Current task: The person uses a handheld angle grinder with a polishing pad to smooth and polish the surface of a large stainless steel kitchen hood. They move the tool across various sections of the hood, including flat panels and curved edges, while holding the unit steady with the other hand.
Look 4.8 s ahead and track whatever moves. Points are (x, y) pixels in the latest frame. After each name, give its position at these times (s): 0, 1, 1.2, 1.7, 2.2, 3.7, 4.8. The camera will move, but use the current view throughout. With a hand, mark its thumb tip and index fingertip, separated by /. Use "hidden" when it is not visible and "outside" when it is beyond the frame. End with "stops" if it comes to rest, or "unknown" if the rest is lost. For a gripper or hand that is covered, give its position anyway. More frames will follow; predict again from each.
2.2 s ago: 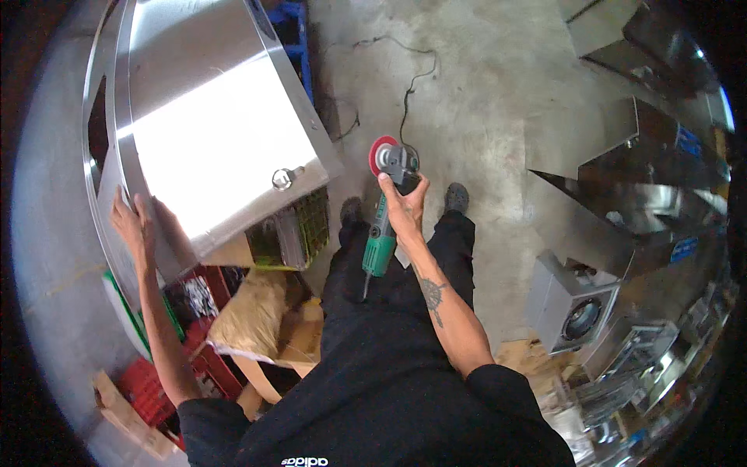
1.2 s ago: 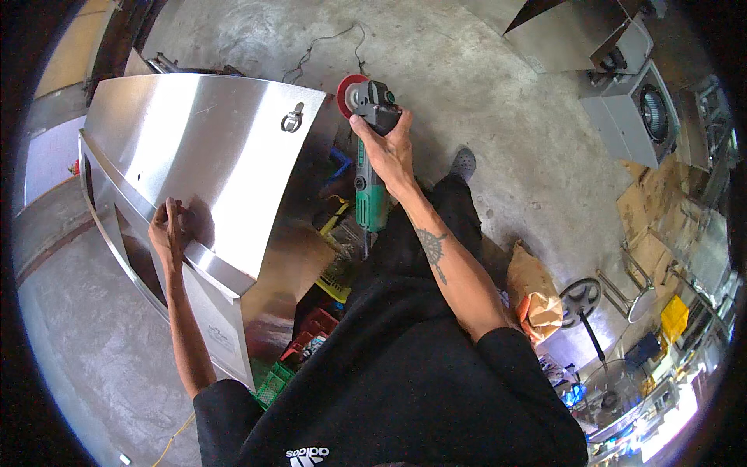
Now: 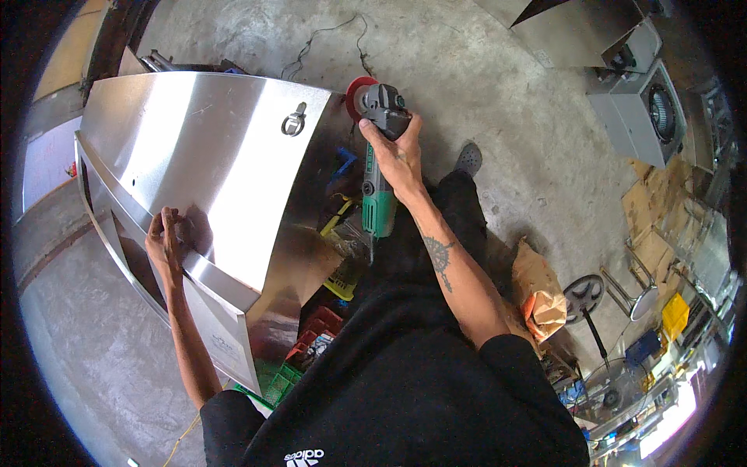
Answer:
green and black angle grinder with red pad: (378, 161) (377, 160) (376, 160) (369, 161) (371, 160) (432, 162) (457, 84)
left hand: (165, 208)/(174, 211) (162, 209)/(172, 212) (163, 211)/(173, 213) (163, 212)/(171, 211) (165, 211)/(172, 211) (338, 112)/(333, 101) (503, 178)/(465, 146)
right hand: (363, 121)/(392, 114) (368, 123)/(394, 120) (368, 122)/(393, 121) (359, 122)/(385, 117) (357, 122)/(385, 118) (431, 128)/(454, 129) (434, 86)/(446, 35)

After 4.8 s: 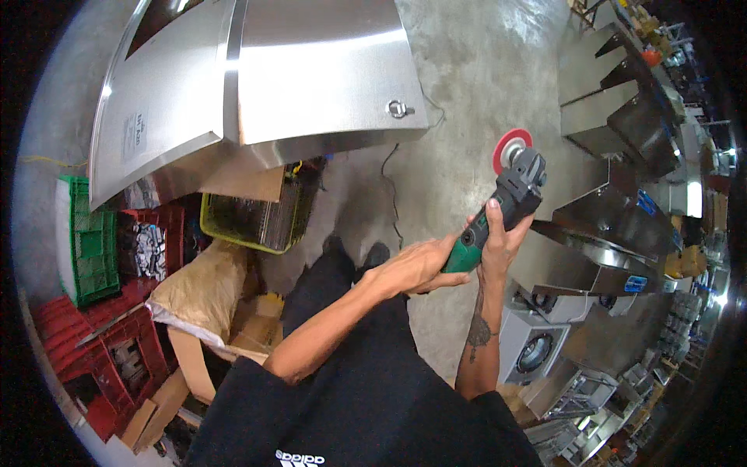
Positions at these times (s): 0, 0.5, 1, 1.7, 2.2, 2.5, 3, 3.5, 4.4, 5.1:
green and black angle grinder with red pad: (495, 212) (498, 188) (485, 183) (474, 168) (473, 164) (473, 163) (467, 166) (469, 164) (473, 164) (466, 164)
left hand: (459, 276)/(453, 240) (136, 135)/(137, 122) unknown
right hand: (490, 201)/(516, 191) (478, 184)/(513, 172) (465, 174)/(519, 164) (456, 161)/(510, 154) (457, 155)/(508, 151) (458, 154)/(508, 151) (450, 157)/(502, 151) (453, 156)/(504, 150) (457, 156)/(508, 148) (449, 156)/(502, 147)

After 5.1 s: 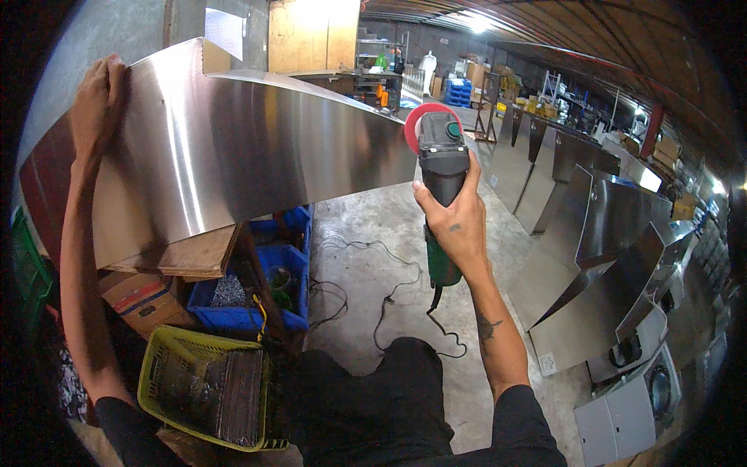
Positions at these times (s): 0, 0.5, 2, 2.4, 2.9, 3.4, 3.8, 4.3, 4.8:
green and black angle grinder with red pad: (444, 191) (432, 185) (401, 175) (386, 164) (373, 158) (354, 149) (339, 142) (306, 136) (281, 136)
left hand: (115, 62)/(113, 59) (119, 60)/(117, 58) (128, 57)/(128, 61) (128, 56)/(129, 58) stops
right hand: (419, 186)/(466, 147) (408, 182)/(456, 140) (372, 174)/(428, 116) (355, 164)/(412, 103) (344, 160)/(400, 94) (322, 153)/(381, 81) (303, 145)/(364, 69) (273, 142)/(331, 61) (244, 141)/(313, 62)

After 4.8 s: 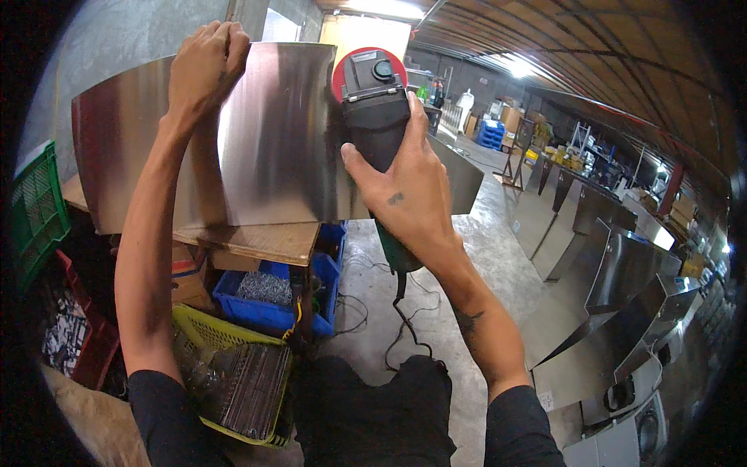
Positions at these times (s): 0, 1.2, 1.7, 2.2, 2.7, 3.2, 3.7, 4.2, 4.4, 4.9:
green and black angle grinder with red pad: (383, 154) (384, 161) (393, 121) (389, 166) (386, 148) (405, 125) (386, 164) (394, 115) (403, 103) (396, 165)
right hand: (352, 150)/(417, 97) (349, 160)/(410, 107) (357, 110)/(417, 69) (357, 164)/(416, 108) (351, 143)/(408, 91) (365, 113)/(426, 70) (355, 165)/(412, 105) (353, 104)/(417, 60) (364, 93)/(430, 54) (367, 168)/(424, 102)

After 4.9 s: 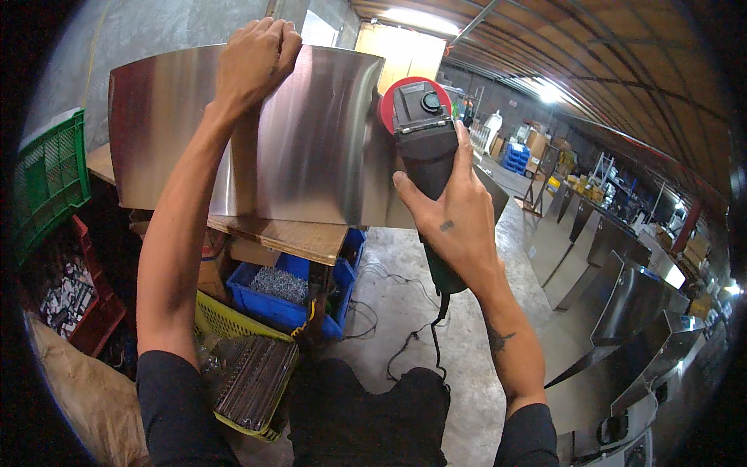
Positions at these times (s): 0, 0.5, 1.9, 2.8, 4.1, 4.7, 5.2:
green and black angle grinder with red pad: (432, 180) (423, 159) (428, 173) (489, 229) (505, 251) (491, 236) (476, 220)
left hand: (290, 28)/(277, 38) (290, 29)/(279, 36) (286, 30)/(275, 31) (278, 25)/(272, 27) (269, 27)/(261, 26) (277, 25)/(268, 28) (282, 25)/(274, 28)
right hand: (404, 179)/(463, 122) (393, 148)/(452, 99) (402, 165)/(465, 128) (467, 215)/(517, 195) (492, 237)/(532, 224) (473, 223)/(521, 203) (455, 209)/(505, 180)

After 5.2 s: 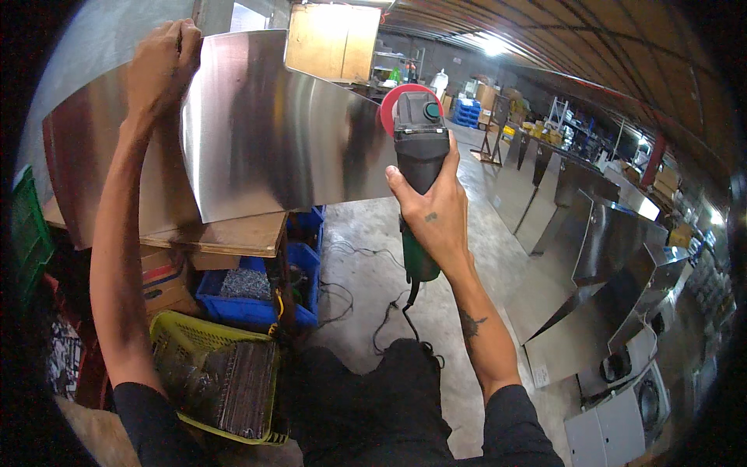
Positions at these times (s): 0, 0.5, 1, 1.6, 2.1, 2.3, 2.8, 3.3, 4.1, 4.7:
green and black angle grinder with red pad: (420, 179) (397, 165) (366, 151) (422, 156) (443, 203) (448, 200) (482, 179) (542, 138) (471, 194) (467, 190)
left hand: (188, 25)/(184, 30) (192, 26)/(186, 33) (193, 26)/(186, 35) (191, 29)/(184, 42) (177, 31)/(168, 47) (162, 40)/(153, 62) (133, 109)/(124, 130) (139, 141)/(127, 151) (64, 195)/(62, 217) (62, 188)/(57, 208)
right hand: (395, 172)/(446, 131) (368, 160)/(433, 114) (335, 148)/(405, 98) (397, 126)/(432, 113) (433, 193)/(449, 179) (442, 193)/(454, 181) (485, 156)/(473, 173) (537, 108)/(517, 140) (446, 193)/(482, 162) (442, 190)/(478, 160)

